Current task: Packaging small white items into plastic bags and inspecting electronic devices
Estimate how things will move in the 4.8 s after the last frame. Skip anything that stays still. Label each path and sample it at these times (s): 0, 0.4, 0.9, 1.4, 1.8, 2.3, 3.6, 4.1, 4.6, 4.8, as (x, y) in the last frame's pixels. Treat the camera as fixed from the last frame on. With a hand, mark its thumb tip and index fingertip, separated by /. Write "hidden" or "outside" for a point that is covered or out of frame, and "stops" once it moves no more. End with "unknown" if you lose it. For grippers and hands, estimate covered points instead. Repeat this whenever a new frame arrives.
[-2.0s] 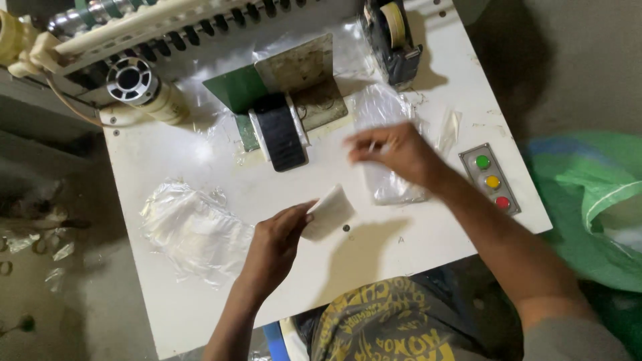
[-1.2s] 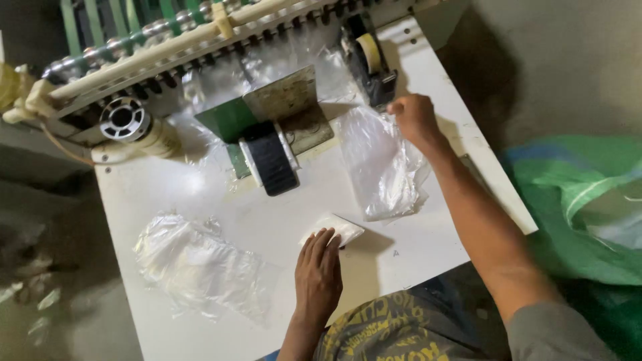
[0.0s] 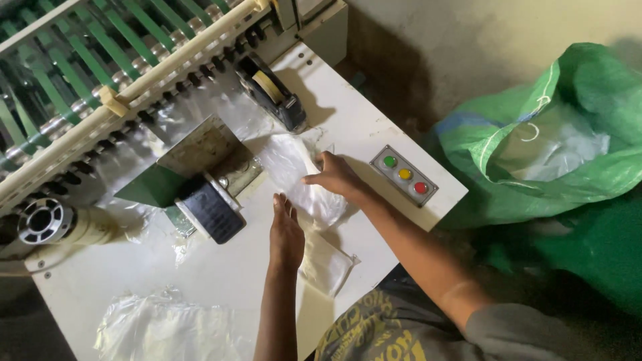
stack of clear plastic bags: (303, 178) (302, 187) (289, 207) (344, 329) (313, 321) (299, 321) (297, 241) (276, 272) (251, 288) (254, 271)
single clear plastic bag: hidden hidden hidden hidden hidden hidden (212, 351) (256, 289) (243, 285) (257, 268)
left hand: (269, 203)/(277, 197) (267, 198)/(268, 198) (306, 215)/(296, 210) (323, 341)/(325, 316) (314, 346)/(321, 331) (297, 323)/(298, 322) (187, 340)/(197, 331) (256, 302)/(251, 285) (271, 281)/(273, 280) (294, 288)/(292, 269)
right hand: (303, 184)/(316, 167) (305, 182)/(304, 171) (293, 207)/(289, 203) (354, 326)/(332, 323) (326, 307)/(303, 291) (317, 295)/(311, 305) (308, 243)/(299, 232) (299, 266)/(284, 259) (293, 280)/(289, 279) (299, 263)/(298, 266)

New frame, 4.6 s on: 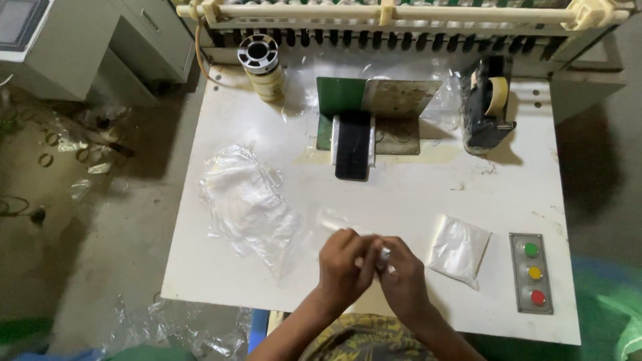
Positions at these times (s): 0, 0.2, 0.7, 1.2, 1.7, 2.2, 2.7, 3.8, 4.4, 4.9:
stack of clear plastic bags: (359, 239) (366, 228) (373, 251) (371, 248) (375, 254) (375, 291) (377, 292) (381, 236) (412, 234) (458, 244)
single clear plastic bag: (346, 229) (362, 226) (373, 251) (371, 248) (375, 254) (375, 291) (377, 292) (381, 236) (412, 234) (458, 244)
left hand: (379, 249)/(380, 250) (391, 271)/(402, 257) (377, 256)/(370, 223) (372, 264)/(370, 232) (367, 258)/(358, 227) (374, 272)/(369, 267) (373, 266)/(367, 272) (371, 252)/(384, 243) (407, 259)/(418, 253) (463, 229)/(443, 209)
right hand: (377, 261)/(379, 258) (385, 252)/(384, 253) (384, 249)/(374, 246) (360, 289)/(367, 244) (381, 256)/(386, 230) (377, 267)/(378, 269) (380, 271)/(380, 278) (509, 115)/(497, 120) (419, 264)/(427, 259) (468, 259)/(482, 262)

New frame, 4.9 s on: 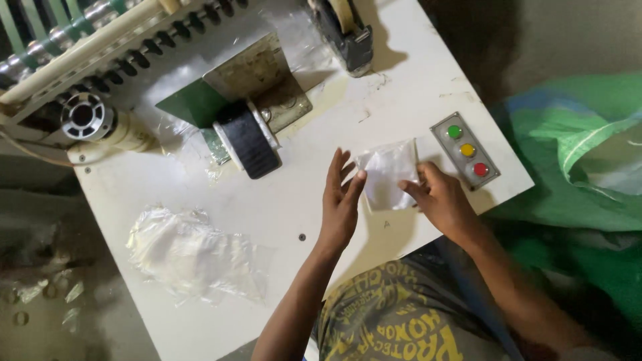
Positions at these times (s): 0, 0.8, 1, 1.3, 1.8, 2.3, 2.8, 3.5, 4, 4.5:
folded packet of plastic bags: (393, 180) outside hidden hidden hidden hidden hidden hidden hidden hidden
stack of clear plastic bags: (387, 174) outside hidden hidden hidden hidden hidden hidden hidden hidden
stack of clear plastic bags: hidden hidden hidden hidden (149, 108) (149, 108) (149, 108) (153, 90) (94, 174) (288, 245)
stack of clear plastic bags: hidden hidden hidden hidden (280, 44) (280, 44) (280, 44) (271, 32) (329, 102) (353, 140)
single clear plastic bag: (387, 174) outside hidden hidden hidden hidden hidden hidden hidden hidden
left hand: (364, 173)/(347, 158) (355, 189)/(351, 170) (279, 175)/(267, 161) (253, 135)/(212, 137) (260, 125)/(219, 132) (178, 150)/(169, 162) (171, 128)/(178, 130) (174, 82)/(179, 99) (153, 169)/(133, 172) (302, 258)/(277, 229)
right hand: (401, 184)/(417, 177) outside outside (393, 166)/(387, 162) (338, 221)/(329, 215) (360, 182)/(352, 174) (322, 53)/(318, 63) (270, 41)/(273, 43) (353, 115)/(340, 111) (314, 251)/(307, 225)

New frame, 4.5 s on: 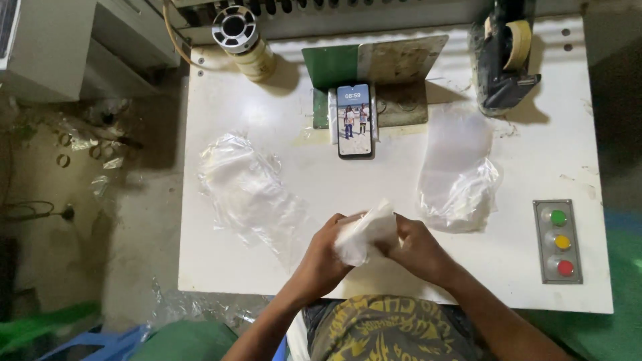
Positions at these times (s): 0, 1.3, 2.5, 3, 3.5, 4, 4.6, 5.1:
stack of clear plastic bags: (365, 234) (355, 301) (415, 228) (342, 265) (374, 217) (367, 230) (381, 242) (382, 233)
single clear plastic bag: hidden hidden (284, 224) (318, 244) (358, 205) (367, 229) (380, 242) (381, 234)
left hand: (368, 252)/(357, 213) (348, 316)/(348, 286) (276, 222)/(276, 224) (332, 251)/(343, 247) (374, 247)/(372, 231) (411, 276)/(426, 266) (381, 254)/(373, 219) (370, 243)/(362, 214)
right hand: (373, 249)/(375, 222) (384, 292)/(365, 292) (413, 235)/(419, 217) (351, 266)/(341, 236) (384, 233)/(385, 209) (392, 250)/(389, 237) (386, 255)/(384, 228) (391, 241)/(393, 211)

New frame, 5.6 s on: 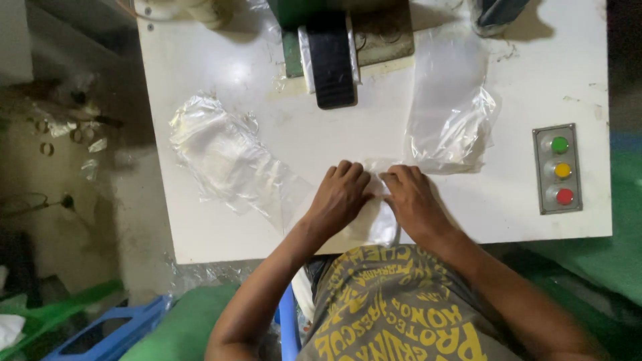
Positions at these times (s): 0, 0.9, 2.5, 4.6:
stack of clear plastic bags: (373, 216) (399, 140) (386, 180) (348, 182)
single clear plastic bag: (373, 216) (399, 140) (386, 180) (348, 182)
left hand: (371, 197)/(364, 184) (342, 168)/(356, 151) (403, 210)/(408, 203) unknown
right hand: (385, 198)/(382, 180) (418, 138)/(413, 129) (412, 212)/(417, 203) outside

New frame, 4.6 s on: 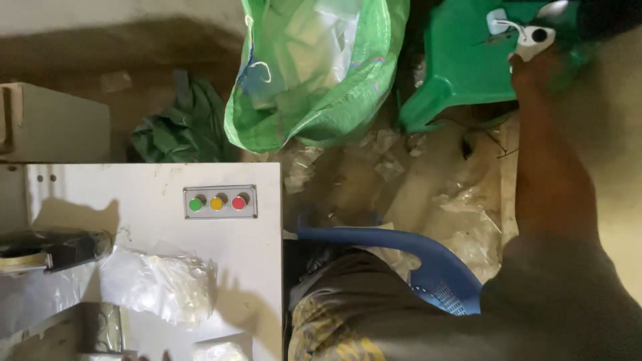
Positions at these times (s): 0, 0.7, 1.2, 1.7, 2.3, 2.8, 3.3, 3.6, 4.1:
black smartphone: hidden hidden outside (228, 289) (261, 263) (274, 257) (295, 241) (301, 237) (282, 238)
white power bank with cable strap: (534, 42) (532, 48) (442, 35) (348, 196) (307, 255) (305, 262) (324, 249) (327, 248) (317, 240)
right hand: (507, 52)/(540, 39) (521, 72)/(549, 25) (425, 72)/(448, 15) (359, 240)/(342, 166) (312, 279)/(324, 219) (300, 247)/(292, 237) (326, 247)/(313, 227) (320, 246)/(316, 215) (318, 233)/(311, 226)

